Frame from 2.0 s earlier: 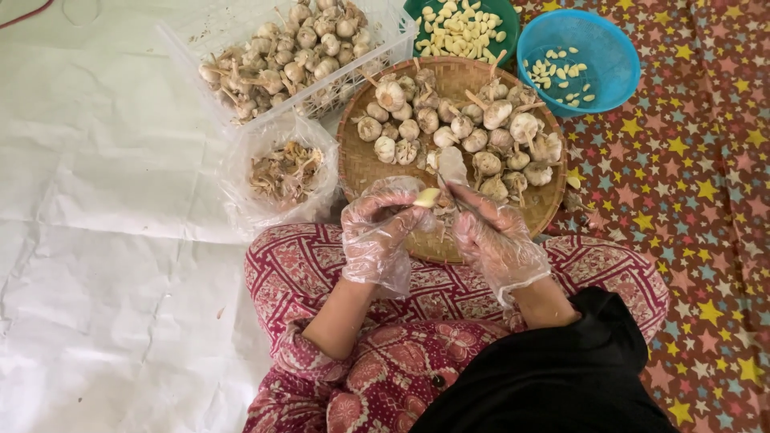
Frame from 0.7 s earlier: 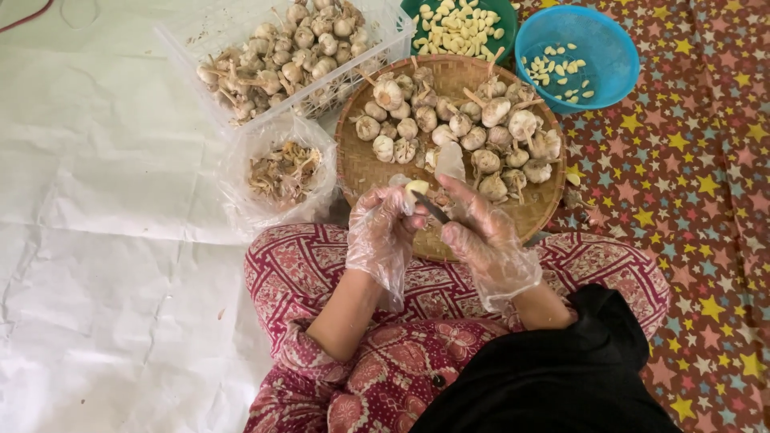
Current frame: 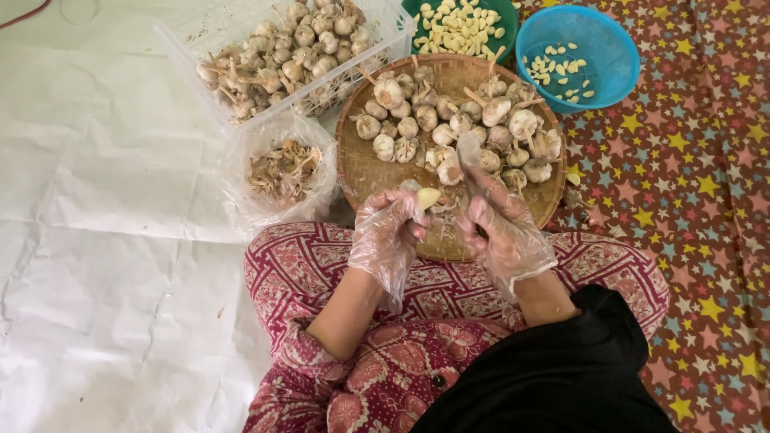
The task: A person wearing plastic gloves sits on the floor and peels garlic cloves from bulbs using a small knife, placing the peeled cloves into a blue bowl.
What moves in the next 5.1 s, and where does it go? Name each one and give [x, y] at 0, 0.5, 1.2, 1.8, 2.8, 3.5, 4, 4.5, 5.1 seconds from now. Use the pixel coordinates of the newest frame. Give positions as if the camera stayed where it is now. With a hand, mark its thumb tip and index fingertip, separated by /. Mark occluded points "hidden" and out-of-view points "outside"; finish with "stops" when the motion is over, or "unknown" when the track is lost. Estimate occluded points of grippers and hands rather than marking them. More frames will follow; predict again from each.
small knife: [470, 192] [480, 150] [509, 96] [531, 55] [482, 217] [516, 195] [462, 213] [474, 204] [487, 193]
pile of loose garlic skins: [443, 220] [443, 220] [443, 220] [443, 220] [443, 220] [457, 222] [448, 223] [464, 230] [465, 228]
left hand: [415, 200]/[407, 203] [373, 189]/[371, 190] [424, 282]/[437, 278] [412, 236]/[409, 220] [411, 234]/[403, 200] [444, 257]/[435, 215] [435, 254]/[431, 207] [455, 256]/[444, 197] [465, 253]/[465, 195]
right hand: [473, 203]/[458, 165] [462, 171]/[460, 161] [495, 142]/[495, 132] [510, 74]/[520, 60] [482, 230]/[477, 217] [501, 207]/[501, 203] [473, 217]/[476, 217] [494, 229]/[499, 228] [472, 220]/[475, 216]

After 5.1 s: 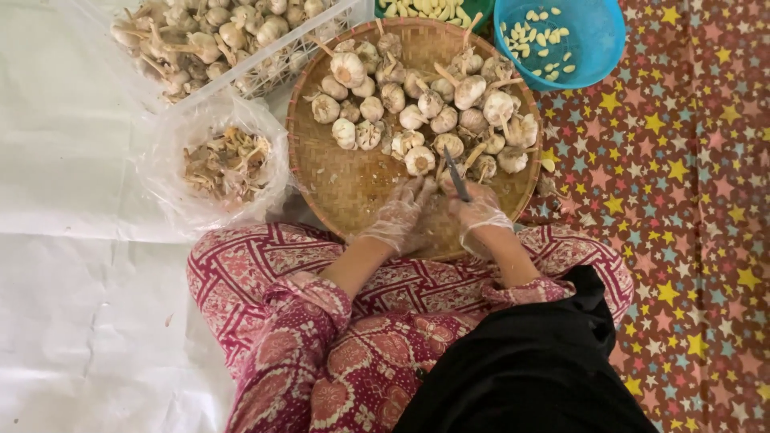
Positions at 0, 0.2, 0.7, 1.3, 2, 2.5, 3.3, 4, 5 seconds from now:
small knife: [456, 178] [467, 178] [477, 173] [483, 174] [481, 176] [483, 173] [506, 164] [469, 164] [508, 167]
pile of loose garlic skins: [433, 216] [431, 213] [396, 197] [210, 135] [238, 169] [240, 155] [232, 164] stops
brownish garlic bulb: [455, 176] [455, 176] [455, 176] [455, 176] [455, 176] [455, 176] [455, 176] [455, 181] [416, 231]
left hand: [433, 241]/[433, 179] [436, 223]/[438, 178] [407, 195]/[406, 197] [242, 124]/[230, 134] [267, 177]/[274, 173] [275, 164]/[250, 146] [197, 120]/[192, 156] [440, 227]/[434, 177] [415, 227]/[422, 209]
right hand: [441, 208]/[443, 201] [449, 208]/[450, 196] [452, 199]/[463, 185] [464, 199]/[470, 181] [466, 202]/[470, 183] [471, 198]/[475, 180] [485, 184]/[487, 170] [451, 190]/[471, 174] [481, 194]/[517, 165]

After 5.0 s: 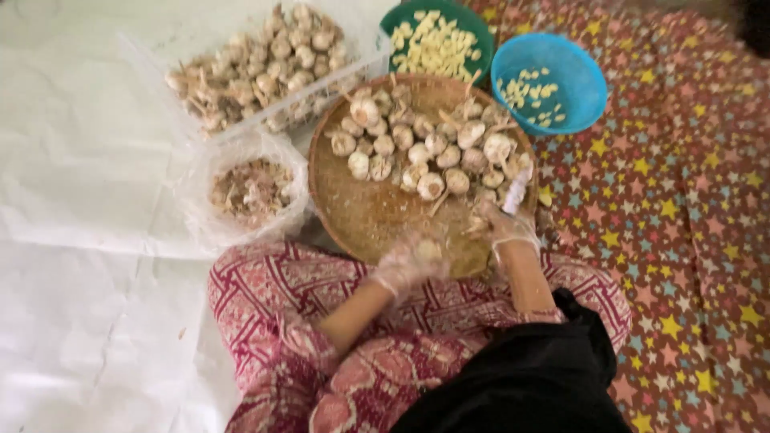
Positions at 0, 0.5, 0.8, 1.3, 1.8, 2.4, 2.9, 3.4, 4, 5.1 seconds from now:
small knife: [515, 195] [463, 198] [453, 199] [467, 177] [462, 184] [538, 167] [571, 171] [608, 175] [517, 199] [471, 206]
brownish garlic bulb: [427, 250] [403, 211] [414, 218] [433, 199] [427, 207] [504, 193] [555, 237] stops
white garlic bulb: [431, 185] [431, 185] [431, 185] [431, 185] [431, 185] [431, 185] [431, 185] [431, 185] [441, 201] [430, 213]
left hand: [426, 247]/[434, 230] [423, 237]/[407, 188] [437, 226]/[423, 190] [441, 213]/[430, 176] [435, 219]/[425, 196] [437, 227]/[419, 191] [377, 205]/[376, 200] [417, 204]/[418, 183] [440, 201]/[438, 192] [428, 214]/[422, 216]
right hand: [490, 220]/[524, 194] [439, 219]/[443, 214] [421, 216]/[429, 202] [445, 196]/[447, 188] [431, 201]/[432, 197] [506, 183]/[506, 184] [557, 238]/[561, 229] [585, 187]/[576, 180] [502, 197]/[495, 198] [458, 222]/[455, 217]

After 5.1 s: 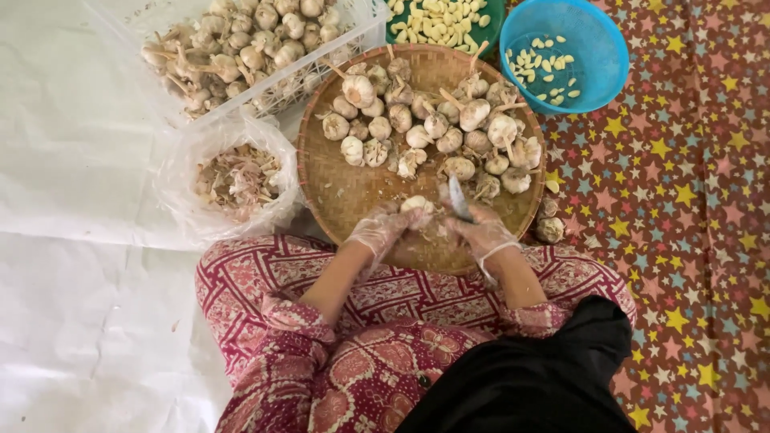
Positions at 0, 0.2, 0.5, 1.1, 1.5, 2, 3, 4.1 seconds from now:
small knife: [458, 201] [472, 191] [431, 212] [453, 191] [444, 191] [455, 186] [484, 170] [423, 227]
white garlic bulb: [416, 208] [365, 173] [363, 173] [358, 174] [358, 174] [358, 174] [358, 174] hidden
long-stemmed garlic bulb: [458, 170] [458, 170] [458, 170] [458, 170] [458, 170] [458, 170] [421, 226] [373, 203]
dry garlic stalk: [412, 211] [412, 211] [412, 211] [429, 221] [318, 165] hidden hidden hidden
left hand: [414, 209]/[409, 210] [388, 182]/[361, 179] [377, 188]/[371, 173] [436, 234]/[439, 228] [333, 165]/[336, 165] [265, 166]/[236, 140] [437, 246]/[439, 209] [396, 222]/[373, 181]
right hand: [444, 217]/[442, 212] [455, 207]/[457, 198] [438, 229]/[432, 216] [451, 211]/[458, 188] [439, 211]/[443, 185] [441, 207]/[445, 185] [456, 197]/[447, 209] [433, 243]/[431, 220]

